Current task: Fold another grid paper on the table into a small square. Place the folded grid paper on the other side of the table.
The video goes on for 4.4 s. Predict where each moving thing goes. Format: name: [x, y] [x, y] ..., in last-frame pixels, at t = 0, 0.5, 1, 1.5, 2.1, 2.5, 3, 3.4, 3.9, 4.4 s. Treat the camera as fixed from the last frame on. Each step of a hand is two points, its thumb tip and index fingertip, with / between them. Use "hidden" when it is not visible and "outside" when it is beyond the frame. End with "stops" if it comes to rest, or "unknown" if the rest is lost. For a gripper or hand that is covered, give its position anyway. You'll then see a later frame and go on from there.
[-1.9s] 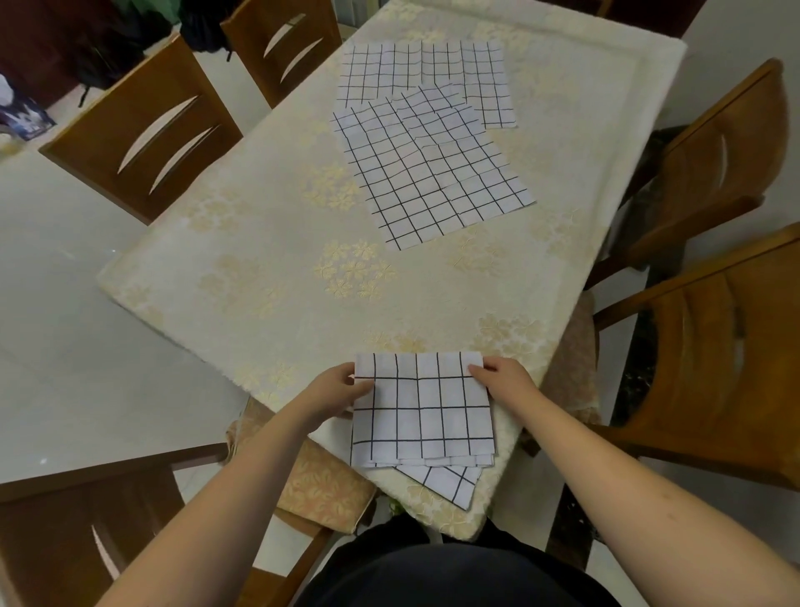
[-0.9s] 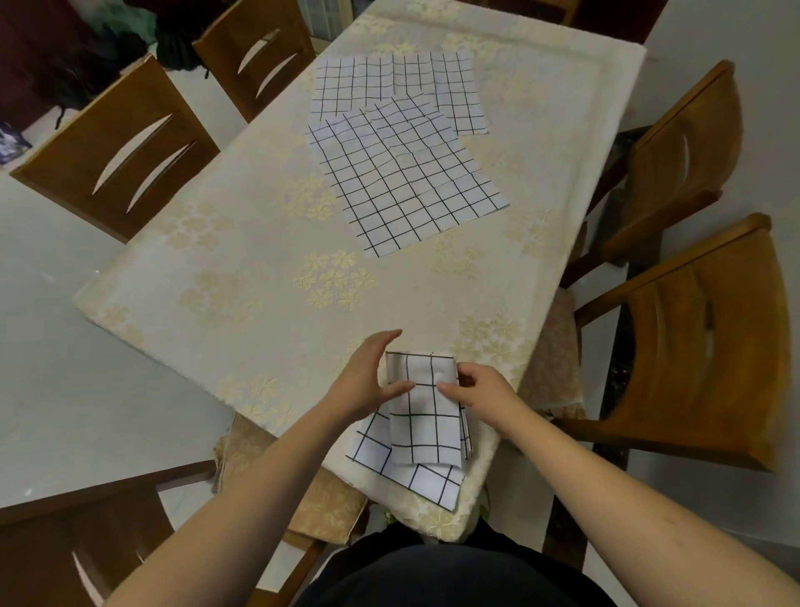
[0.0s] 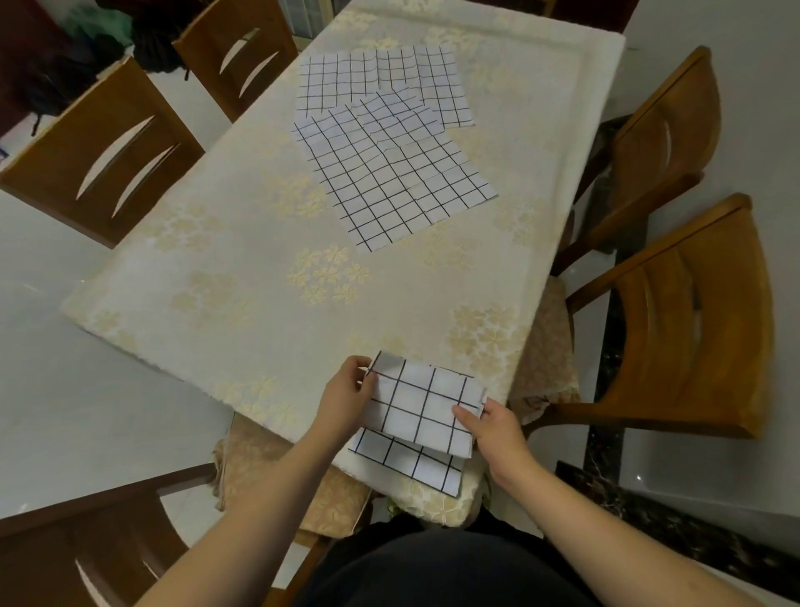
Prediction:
white grid paper: [421, 403] [417, 445] [411, 442] [408, 436] [412, 438] [412, 438] [412, 438] [412, 438] [412, 438] hidden
left hand: [373, 370]/[374, 365] [377, 409]/[371, 396] [365, 393]/[368, 397] [396, 448]/[402, 409] [378, 430]/[371, 382] [385, 470]/[381, 429] outside outside outside outside
right hand: [454, 408]/[454, 396] [451, 453]/[463, 439] [470, 438]/[473, 428] [407, 447]/[423, 424] [432, 450]/[450, 405] [441, 498]/[446, 453] outside/[410, 597] outside outside outside

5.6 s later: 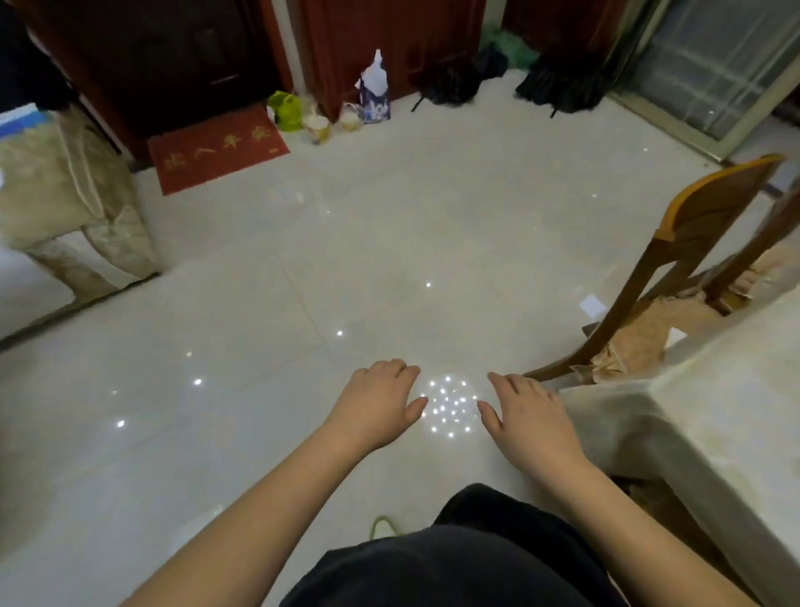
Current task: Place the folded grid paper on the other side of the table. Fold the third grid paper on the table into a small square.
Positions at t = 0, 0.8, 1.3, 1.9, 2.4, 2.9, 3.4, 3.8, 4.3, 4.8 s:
left hand: [425, 393]/[418, 361] [540, 176]/[535, 169] [573, 97]/[578, 95] [722, 87]/[729, 89] outside outside outside outside outside outside
right hand: [481, 397]/[489, 367] [566, 180]/[575, 176] [614, 111]/[626, 114] [748, 94]/[760, 103] outside outside outside outside outside outside

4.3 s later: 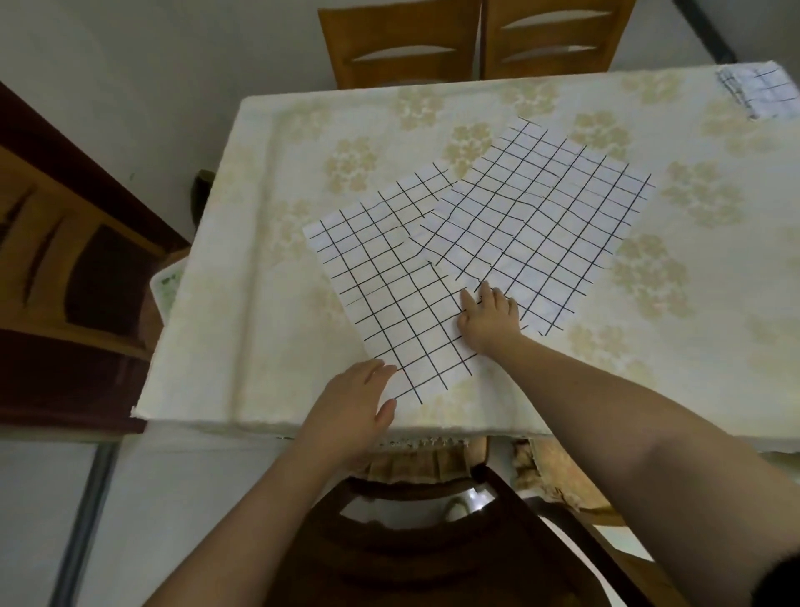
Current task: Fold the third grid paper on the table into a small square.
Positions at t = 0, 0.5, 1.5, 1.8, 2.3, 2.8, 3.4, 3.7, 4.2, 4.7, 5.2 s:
white grid paper: [531, 223] [501, 259] [430, 350] [428, 350] [437, 345] [433, 340] [426, 348] [426, 337] [385, 350] [350, 314] [399, 357]
left hand: [395, 393]/[395, 357] [396, 377]/[394, 354] [311, 400]/[311, 414] [373, 372]/[374, 378] [367, 311]/[352, 291] [370, 289]/[352, 290] [359, 290]/[351, 286] [341, 286]/[338, 285] [279, 257]/[275, 250] [197, 267]/[212, 279] [291, 398]/[289, 402]
right hand: [464, 313]/[467, 293] [435, 339]/[441, 316] [431, 393]/[436, 365] [467, 399]/[470, 379] [511, 394]/[522, 393] [502, 394]/[503, 406] [512, 395]/[521, 408] [527, 381]/[523, 390] [520, 329]/[512, 331] [504, 310]/[493, 325] [476, 429]/[494, 419]

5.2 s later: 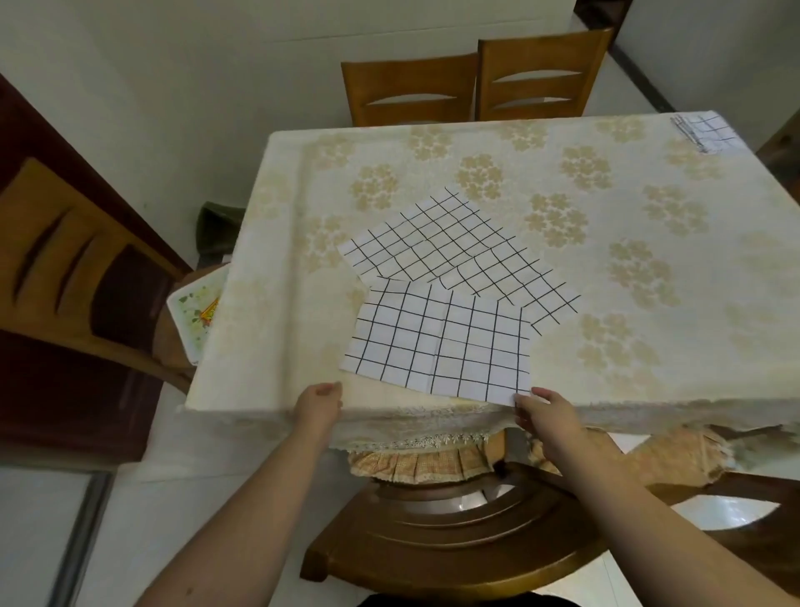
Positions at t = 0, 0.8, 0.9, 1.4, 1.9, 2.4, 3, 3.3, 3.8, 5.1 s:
white grid paper: [439, 342] [444, 342] [446, 342] [490, 351] [494, 355] [485, 356] [491, 358] [495, 358] [494, 356] [482, 384]
left hand: [340, 383]/[336, 389] [354, 367]/[345, 367] [355, 358]/[355, 360] [474, 359]/[472, 353] [467, 371]/[466, 363] [431, 338]/[427, 331] [450, 340]/[443, 339] [457, 345]/[449, 336] [453, 348]/[450, 339] [436, 373]/[421, 362]
right hand: [514, 398]/[527, 392] [518, 400]/[523, 400] [521, 398]/[524, 400] [520, 412]/[522, 412] [544, 399]/[537, 397] [553, 372]/[547, 364] [530, 360]/[532, 366] [536, 358]/[543, 370] [541, 362]/[542, 373] [527, 380]/[562, 400]

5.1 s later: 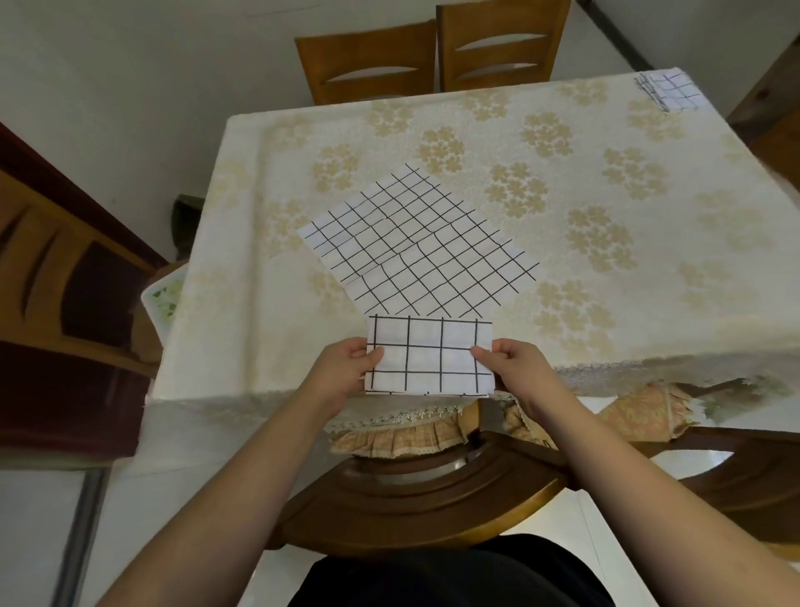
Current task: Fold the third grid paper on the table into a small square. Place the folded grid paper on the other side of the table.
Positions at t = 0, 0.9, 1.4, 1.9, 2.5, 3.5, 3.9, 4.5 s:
white grid paper: [429, 355] outside outside outside outside outside outside outside
left hand: [383, 348]/[373, 339] [549, 541]/[550, 539] outside outside outside outside outside outside
right hand: [472, 349]/[503, 365] outside outside outside outside outside outside outside

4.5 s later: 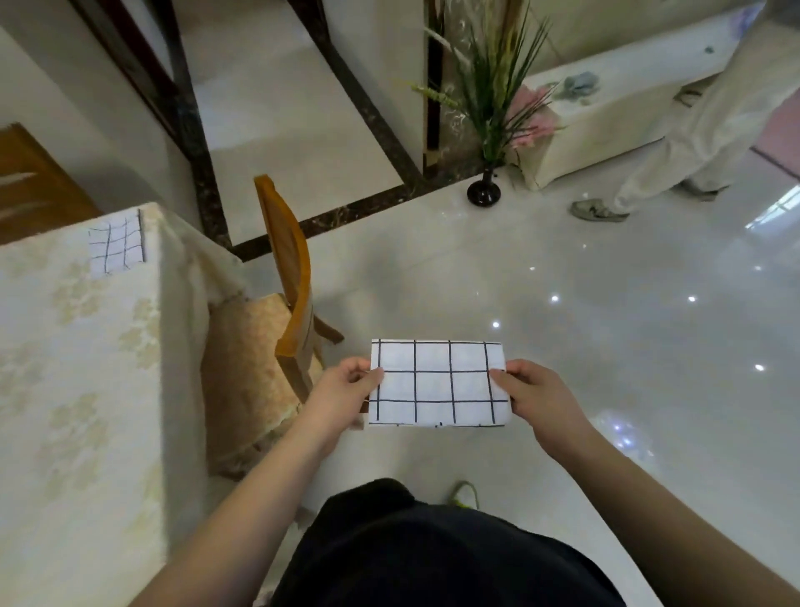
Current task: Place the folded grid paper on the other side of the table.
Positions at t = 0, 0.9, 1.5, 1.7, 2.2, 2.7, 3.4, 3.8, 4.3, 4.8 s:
white grid paper: [439, 383] [369, 191] [323, 116] [301, 112] [226, 126] [168, 158] [124, 213] [117, 240] [112, 237] [121, 250]
left hand: [383, 368]/[383, 377] [326, 187]/[330, 196] [288, 120]/[294, 125] [271, 124]/[275, 129] [204, 140]/[209, 145] [157, 172]/[161, 177] [118, 230]/[117, 242] [111, 257]/[110, 270] [100, 264]/[92, 272] [126, 244]/[101, 262]
right hand: [494, 371]/[488, 376] [404, 173]/[400, 175] [344, 94]/[341, 96] [315, 88]/[314, 89] [231, 102]/[229, 104] [164, 135]/[163, 140] [114, 187]/[116, 193] [110, 217]/[110, 218] [91, 213]/[98, 214] [120, 242]/[106, 254]

